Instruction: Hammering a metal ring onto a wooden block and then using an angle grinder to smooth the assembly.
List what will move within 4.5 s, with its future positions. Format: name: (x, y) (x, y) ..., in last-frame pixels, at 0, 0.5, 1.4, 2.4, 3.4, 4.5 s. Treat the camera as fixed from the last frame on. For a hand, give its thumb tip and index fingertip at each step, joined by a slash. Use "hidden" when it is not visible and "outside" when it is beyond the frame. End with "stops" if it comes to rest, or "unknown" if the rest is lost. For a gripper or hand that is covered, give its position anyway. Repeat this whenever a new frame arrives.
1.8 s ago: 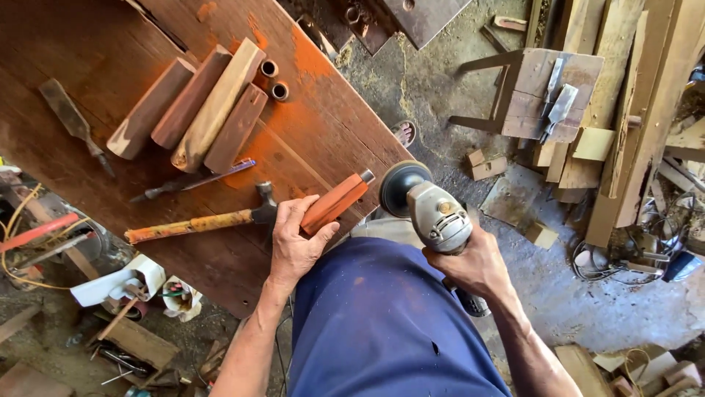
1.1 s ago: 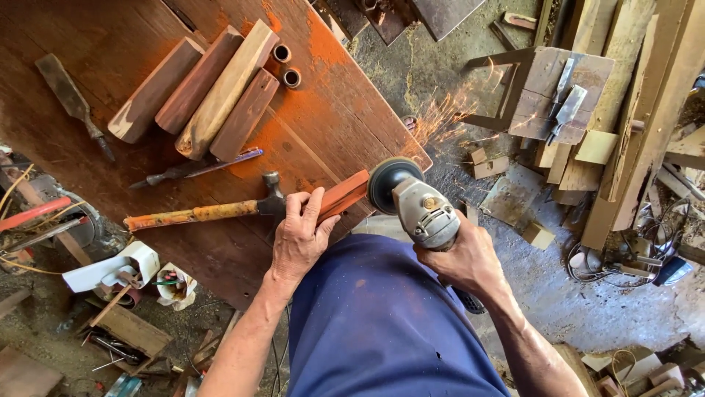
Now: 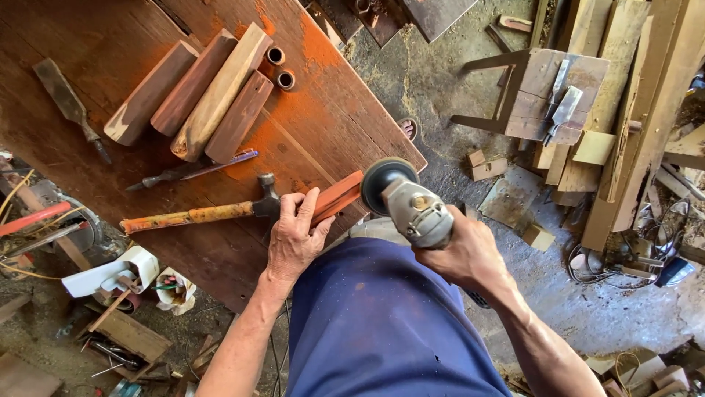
silver angle grinder with sanding disc: (419, 215) (421, 201) (429, 194) (416, 199) (422, 192) (414, 196)
right hand: (408, 252)/(433, 225) (408, 238)/(432, 212) (412, 233)/(436, 206) (402, 237)/(427, 209) (406, 228)/(432, 202) (401, 234)/(425, 205)

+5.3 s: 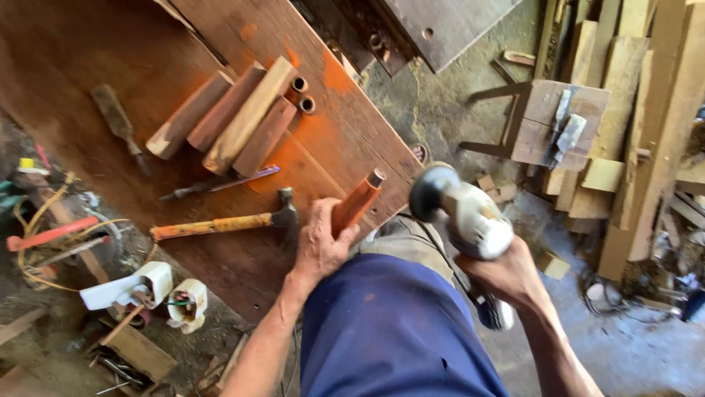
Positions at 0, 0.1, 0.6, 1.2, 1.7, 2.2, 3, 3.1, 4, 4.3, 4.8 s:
silver angle grinder with sanding disc: (476, 223) (478, 237) (458, 274) (431, 260) (416, 247) (420, 250) (421, 245) (423, 245) (445, 248) (427, 253) (424, 253)
left hand: (356, 225)/(341, 201) (363, 228)/(348, 200) (370, 231)/(368, 200) (376, 219)/(375, 202) (372, 212)/(371, 201) (375, 212)/(374, 200) (379, 214)/(378, 198) (377, 214)/(377, 197) (368, 220)/(360, 181) (367, 222)/(364, 182) (370, 221)/(369, 186)
right hand: (452, 263)/(465, 245) (455, 278)/(468, 257) (445, 305)/(455, 290) (419, 297)/(431, 263) (404, 280)/(417, 249) (408, 283)/(421, 252) (410, 281)/(422, 250) (413, 280)/(425, 249) (423, 283)/(436, 258) (414, 286)/(425, 254) (411, 288)/(423, 256)

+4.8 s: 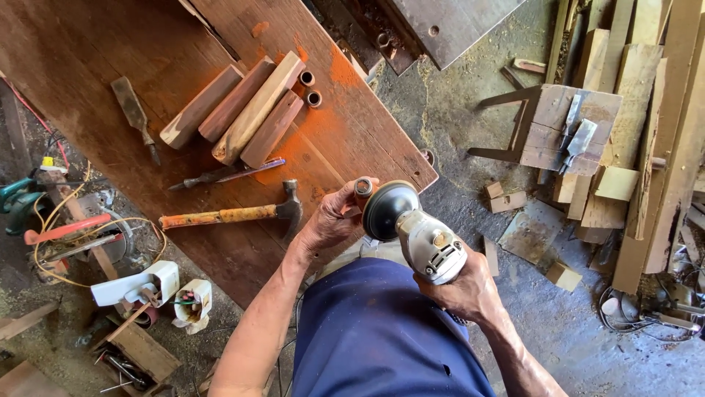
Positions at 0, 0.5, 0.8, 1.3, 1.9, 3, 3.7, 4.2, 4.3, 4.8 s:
silver angle grinder with sanding disc: (430, 247) (428, 248) (429, 246) (447, 245) (419, 243) (422, 239) (422, 246) (420, 245) (418, 243) (444, 241)
left hand: (376, 214)/(376, 178) (374, 210)/(374, 182) (376, 211)/(375, 182) (381, 221)/(376, 184) (375, 211)/(373, 180) (377, 212)/(374, 179) (377, 223)/(372, 186) (372, 217)/(370, 183) (371, 216)/(369, 183) (371, 221)/(360, 189)

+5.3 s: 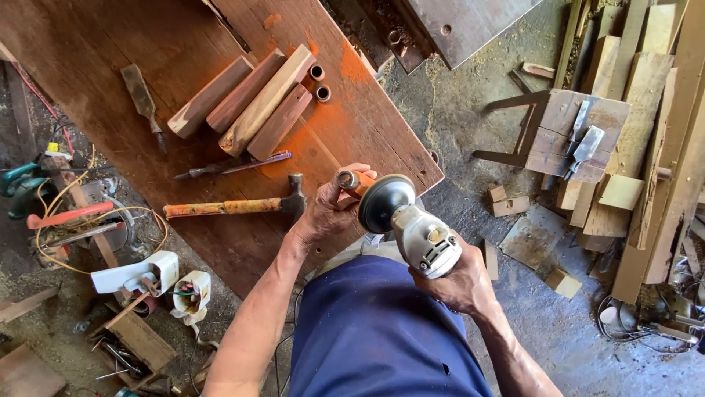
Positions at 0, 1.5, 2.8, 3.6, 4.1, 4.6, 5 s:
silver angle grinder with sanding disc: (425, 241) (433, 239) (442, 238) (421, 239) (421, 239) (433, 236) (413, 240)

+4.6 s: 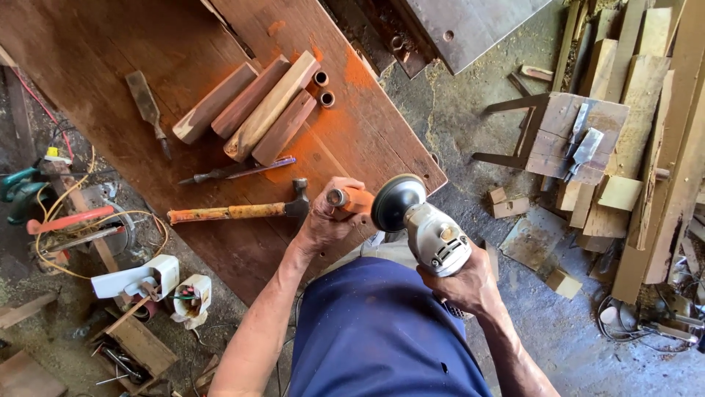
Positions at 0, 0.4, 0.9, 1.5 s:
silver angle grinder with sanding disc: (436, 239) (417, 244) stops
right hand: (420, 270)/(433, 249) (407, 278)/(418, 244) (403, 274)/(415, 243) (404, 272)/(415, 242)

